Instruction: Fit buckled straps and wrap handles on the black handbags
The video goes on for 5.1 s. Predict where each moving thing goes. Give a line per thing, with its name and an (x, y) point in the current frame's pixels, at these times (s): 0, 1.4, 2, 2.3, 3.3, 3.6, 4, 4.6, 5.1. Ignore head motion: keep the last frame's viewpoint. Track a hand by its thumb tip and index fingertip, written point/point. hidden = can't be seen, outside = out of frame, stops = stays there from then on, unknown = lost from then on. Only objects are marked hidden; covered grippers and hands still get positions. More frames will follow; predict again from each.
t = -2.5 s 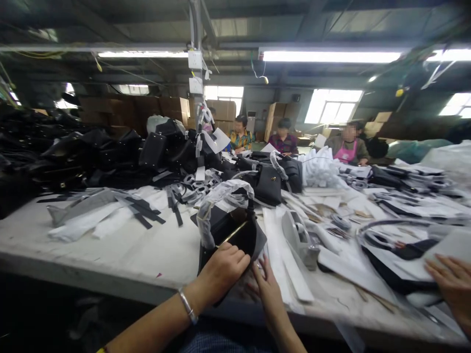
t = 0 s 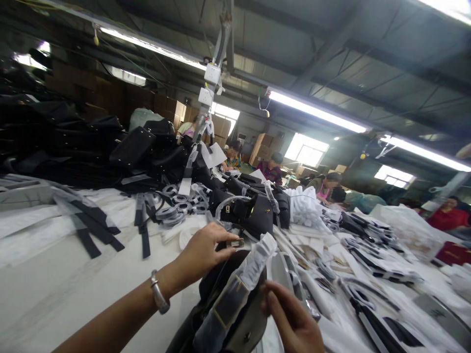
black handbag with wrapped handle: (224, 309) (228, 287) (230, 294) (227, 293) (228, 296) (229, 296) (229, 295) (228, 296) (227, 298)
left hand: (234, 251)/(239, 241) (220, 225)/(220, 228) (213, 226)/(214, 230) (215, 228)/(214, 231) (211, 228)/(208, 233) (215, 235)/(213, 238) (213, 235)/(213, 234) (216, 234)/(215, 236) (222, 236)/(225, 230)

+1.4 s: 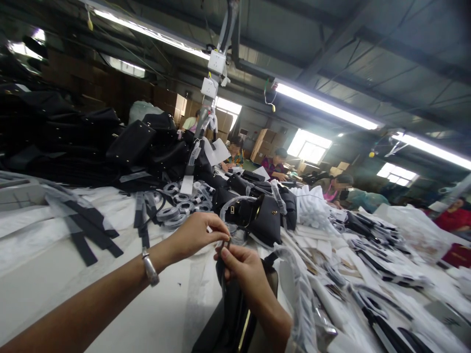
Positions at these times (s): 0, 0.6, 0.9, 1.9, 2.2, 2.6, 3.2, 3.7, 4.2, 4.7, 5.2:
black handbag with wrapped handle: (243, 314) (245, 322) (242, 322) (243, 325) (245, 325) (245, 326) (244, 327) (242, 328) (244, 330) (246, 334) (247, 335)
left hand: (230, 235)/(230, 239) (222, 235)/(223, 239) (224, 239)/(224, 242) (220, 240)/(217, 246) (225, 248)/(222, 251) (223, 248)/(223, 248) (227, 249)/(225, 251) (234, 251)/(237, 243) (237, 247)/(237, 250) (231, 253)/(234, 257) (233, 247)/(234, 252)
right hand: (223, 247)/(216, 260) (221, 251)/(215, 259) (226, 249)/(220, 249) (221, 258)/(215, 260) (222, 258)/(216, 260) (223, 255)/(216, 255) (222, 260)/(217, 257) (223, 260)/(221, 263) (225, 262)/(221, 260) (228, 260)/(220, 249) (231, 257)/(226, 246)

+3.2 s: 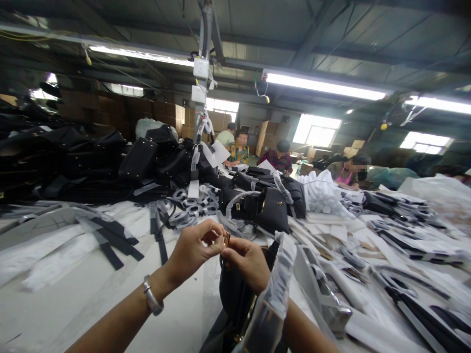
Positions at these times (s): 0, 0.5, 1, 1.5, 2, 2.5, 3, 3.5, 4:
black handbag with wrapped handle: (244, 306) (243, 308) (245, 308) (246, 311) (248, 313) (251, 317) (243, 315) (237, 310) (234, 314)
left hand: (224, 240)/(223, 242) (231, 242)/(233, 234) (233, 238)/(233, 240) (228, 243)/(230, 246) (229, 238)/(230, 242) (226, 248)/(227, 253) (229, 240)/(220, 241) (241, 241)/(249, 236) (246, 243)/(251, 248)
right hand: (221, 250)/(218, 250) (224, 252)/(223, 255) (226, 253)/(223, 252) (228, 251)/(220, 242) (230, 248)/(226, 239) (236, 249)/(228, 245) (249, 237)/(240, 236) (249, 242)/(240, 247) (249, 246)/(244, 254)

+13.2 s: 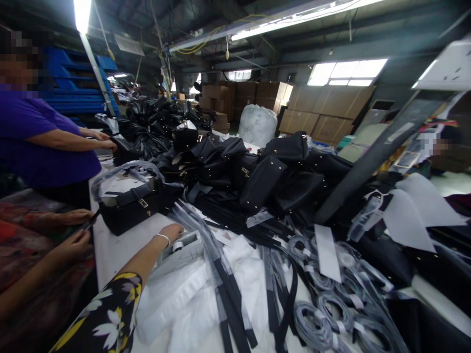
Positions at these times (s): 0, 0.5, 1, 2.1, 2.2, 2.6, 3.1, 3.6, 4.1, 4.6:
clear plastic wrapping strip: hidden hidden (194, 230) outside outside outside hidden hidden hidden hidden

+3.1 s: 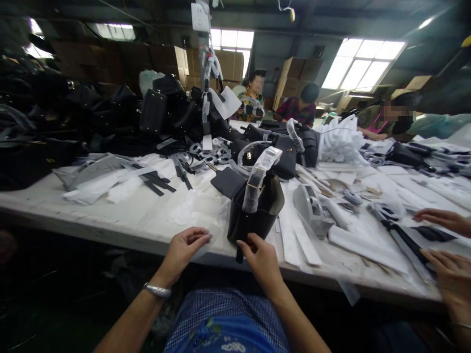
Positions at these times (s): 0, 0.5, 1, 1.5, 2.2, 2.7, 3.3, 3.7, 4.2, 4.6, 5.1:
black handbag with wrapped handle: (254, 214) (250, 208) (258, 206) (258, 206) (246, 202) (257, 200) (255, 198) (255, 199) (254, 201) stops
clear plastic wrapping strip: (205, 241) (197, 245) (199, 258) (198, 260) (233, 242) (252, 245) (259, 249) (258, 239) (247, 227) (252, 221) (252, 230)
left hand: (209, 235)/(205, 231) (206, 235)/(202, 230) (206, 252)/(204, 245) (207, 249)/(205, 243) (232, 218)/(231, 221) (256, 221)/(254, 220) (259, 216)/(258, 218) (259, 216)/(256, 217) (251, 220)/(249, 220) (250, 228)/(256, 223) (252, 251)/(264, 243)
right hand: (239, 240)/(243, 243) (234, 233)/(229, 233) (238, 224)/(237, 223) (237, 226)/(234, 225) (242, 225)/(237, 223) (264, 225)/(254, 230) (263, 213)/(260, 221) (261, 212)/(259, 218) (257, 215)/(253, 222) (257, 211)/(253, 223) (257, 212)/(258, 227)

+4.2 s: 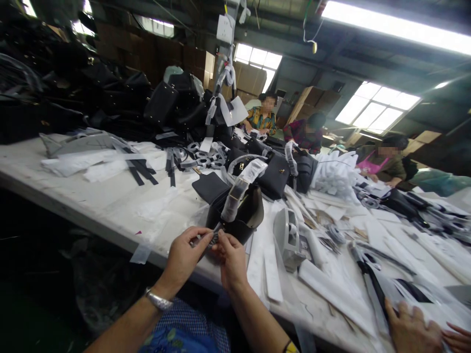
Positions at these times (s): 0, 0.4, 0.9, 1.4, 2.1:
black handbag with wrapped handle: (235, 214) (233, 211) (234, 216) (236, 215) (234, 225)
clear plastic wrapping strip: (208, 241) (215, 236) (213, 245) (206, 259) (216, 243)
left hand: (214, 235)/(213, 234) (211, 243)/(221, 239) (204, 270)/(221, 264) (217, 244)/(217, 248) (215, 251)/(211, 246)
right hand: (222, 231)/(217, 237) (223, 227)/(217, 238) (224, 228)/(221, 244) (222, 229)/(220, 248) (300, 237)/(297, 245)

